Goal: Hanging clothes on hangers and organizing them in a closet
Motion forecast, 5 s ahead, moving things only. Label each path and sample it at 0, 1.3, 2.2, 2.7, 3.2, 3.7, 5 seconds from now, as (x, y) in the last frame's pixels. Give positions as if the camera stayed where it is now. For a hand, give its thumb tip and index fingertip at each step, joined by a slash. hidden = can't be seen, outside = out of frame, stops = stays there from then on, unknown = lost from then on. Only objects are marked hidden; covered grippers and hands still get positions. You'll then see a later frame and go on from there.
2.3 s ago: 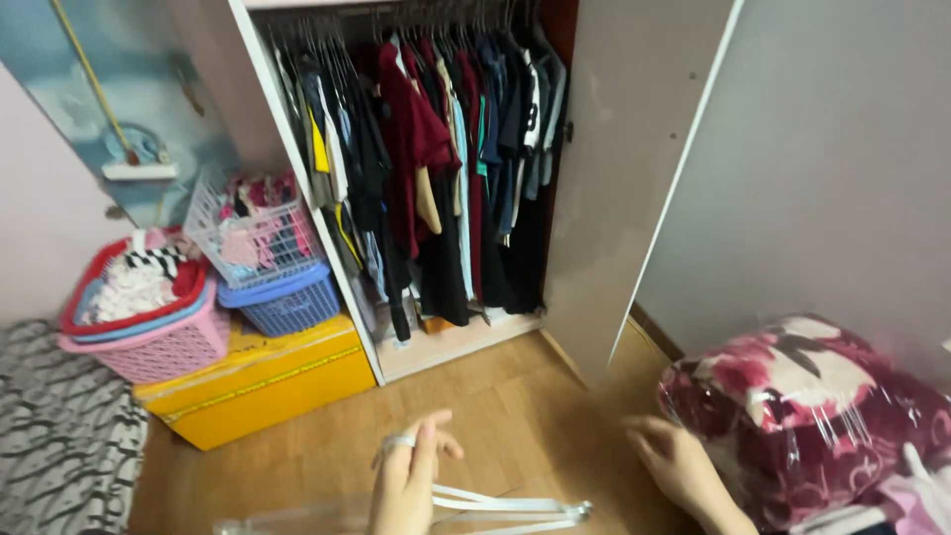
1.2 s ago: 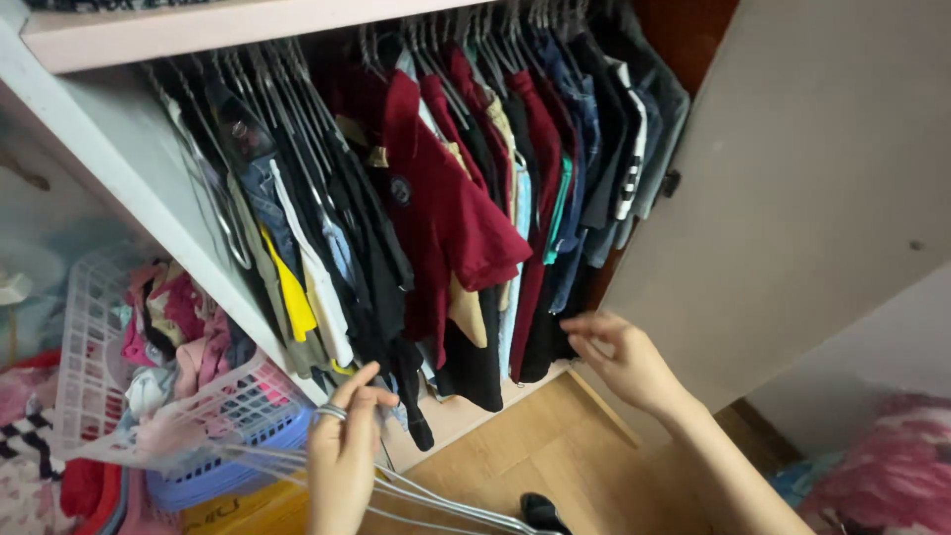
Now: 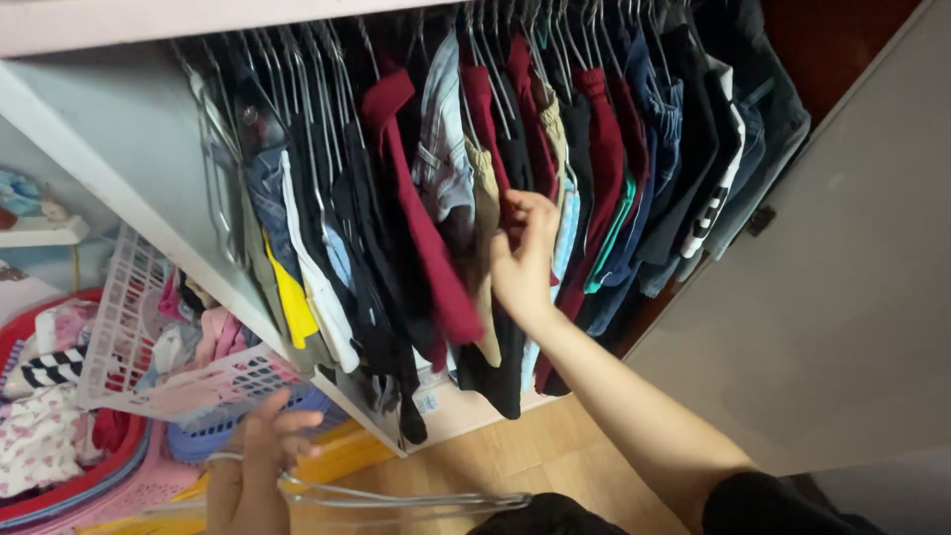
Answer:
bunch of wire hangers: (357, 499) (370, 464) (408, 468) (429, 470) (501, 403) (537, 444) (482, 477)
light blue denim shorts: (446, 156) (428, 132) (432, 116) (490, 236) (611, 376) (608, 380) (478, 419)
left hand: (250, 424)/(279, 396) (308, 410)/(270, 371) unknown
right hand: (504, 236)/(505, 200) (427, 156)/(425, 132) (439, 162)/(425, 137) (527, 318)/(511, 304) (661, 416)/(640, 415) (633, 397)/(620, 399) (482, 262)/(509, 206)

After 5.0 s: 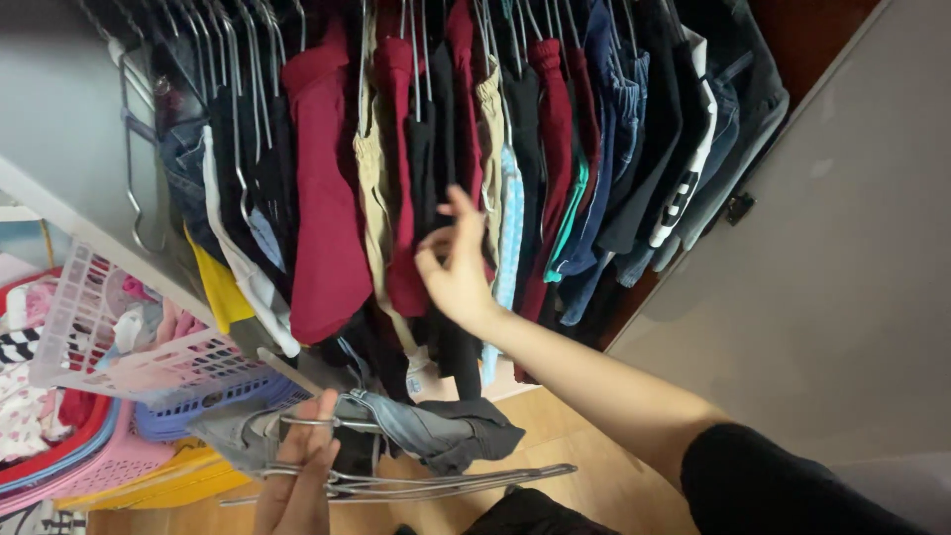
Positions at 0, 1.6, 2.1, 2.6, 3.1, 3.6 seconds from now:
bunch of wire hangers: (394, 484) (410, 488) (430, 473) (443, 475) (448, 478) (472, 469)
light blue denim shorts: (364, 431) (377, 444) (399, 432) (412, 434) (411, 434) (400, 429)
left hand: (334, 467)/(313, 410) (305, 457)/(333, 413) (340, 474)/(352, 419) (367, 451)/(376, 418) (362, 448)/(364, 417) (353, 436)/(367, 409)
right hand: (423, 252)/(452, 191) (480, 245)/(540, 188) (529, 240)/(560, 190) (507, 243)/(543, 174) (557, 218)/(625, 173) (604, 216)/(679, 169)

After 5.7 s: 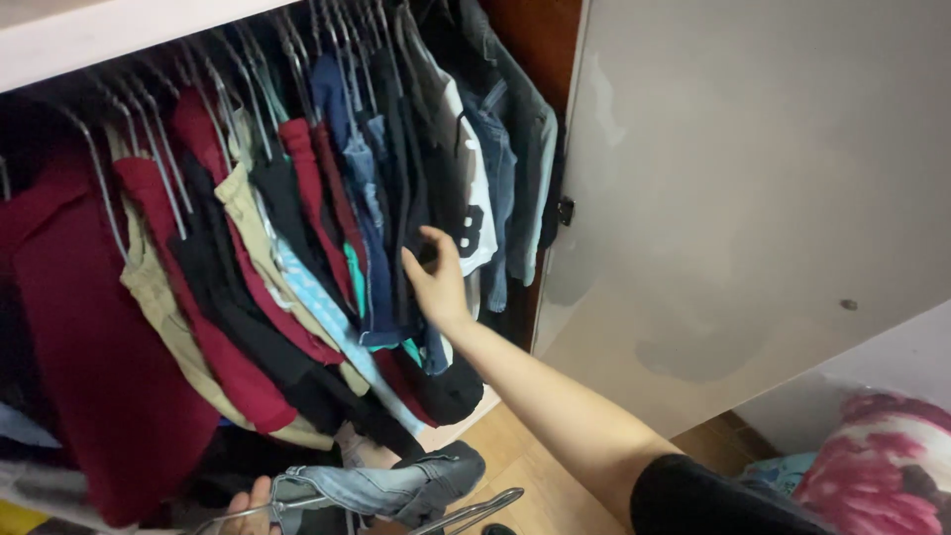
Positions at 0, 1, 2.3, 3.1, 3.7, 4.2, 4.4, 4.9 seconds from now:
bunch of wire hangers: (453, 517) (392, 522) (387, 534) (379, 534) (448, 531) outside outside outside
light blue denim shorts: (349, 490) (355, 480) (320, 512) (337, 503) (409, 477) outside outside outside
left hand: (284, 513)/(295, 479) (290, 502)/(297, 464) (248, 528)/(265, 503) outside/(273, 488) (373, 478)/(375, 435) outside/(512, 508) outside outside
right hand: (402, 253)/(418, 230) (639, 188)/(639, 201) (530, 165)/(535, 129) (527, 213)/(534, 165) (587, 407)/(577, 392) outside outside outside

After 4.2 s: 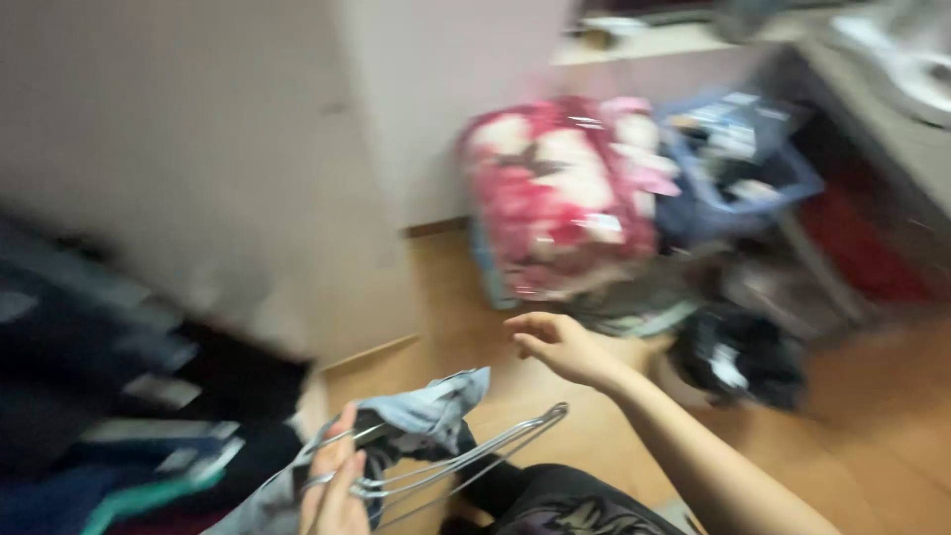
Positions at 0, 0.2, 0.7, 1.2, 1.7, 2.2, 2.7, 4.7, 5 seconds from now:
bunch of wire hangers: (431, 468) (490, 427) (641, 251) (748, 126) (729, 81) (755, 37) (686, 118) hidden (686, 124)
light blue denim shorts: (379, 438) (451, 386) (662, 239) (750, 117) (722, 82) (762, 40) (680, 105) hidden (674, 106)
left hand: (351, 460)/(341, 419) (410, 408)/(406, 369) (626, 223)/(626, 208) (730, 83)/(731, 76) (725, 43)/(714, 34) (744, 9)/outside (668, 93)/(657, 89) unknown
right hand: (512, 334)/(500, 324) (607, 320)/(594, 311) (799, 286)/(780, 279) (827, 243)/(813, 242) (809, 194)/(801, 198) (770, 183)/(758, 185) (749, 190)/(738, 190) (744, 193)/(736, 189) (747, 185)/(733, 177)

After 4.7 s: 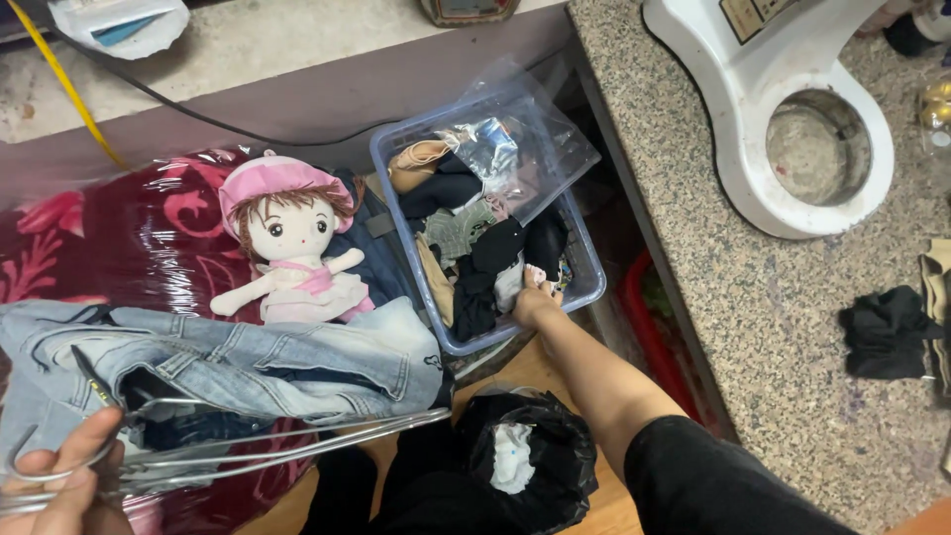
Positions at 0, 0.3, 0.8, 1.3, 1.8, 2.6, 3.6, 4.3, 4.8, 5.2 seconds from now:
bunch of wire hangers: hidden (202, 459) (212, 437) (204, 448) (206, 434) (213, 427) outside outside outside outside
light blue denim shorts: hidden (202, 380) (206, 378) (200, 393) (203, 385) (209, 380) (118, 520) outside outside outside
small grey patterned cloth: (508, 284) (506, 282) (462, 306) (466, 309) (541, 251) (529, 263) (493, 292) (493, 292) hidden hidden
right hand: (517, 314)/(517, 291) (507, 324)/(500, 292) (442, 355)/(426, 340) (488, 316)/(495, 303) (559, 272)/(570, 247) (541, 277)/(540, 258) (292, 488)/(294, 427) outside outside outside

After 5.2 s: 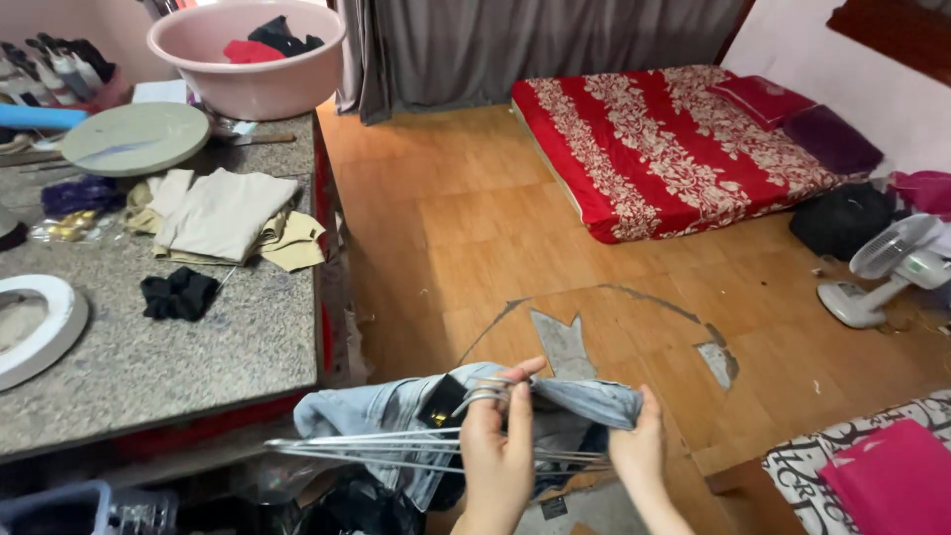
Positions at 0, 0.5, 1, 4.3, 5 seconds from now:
bunch of wire hangers: (446, 446) (476, 262) (461, 185) (337, 122) outside
light blue denim shorts: (461, 431) (495, 241) (480, 133) (271, 15) (271, 15)
left hand: (521, 387)/(528, 377) (478, 192)/(488, 196) (418, 127)/(426, 132) (338, 117)/(329, 124) outside
right hand: (618, 417)/(646, 390) (624, 285)/(615, 264) (543, 164)/(542, 168) (304, 32)/(297, 45) outside

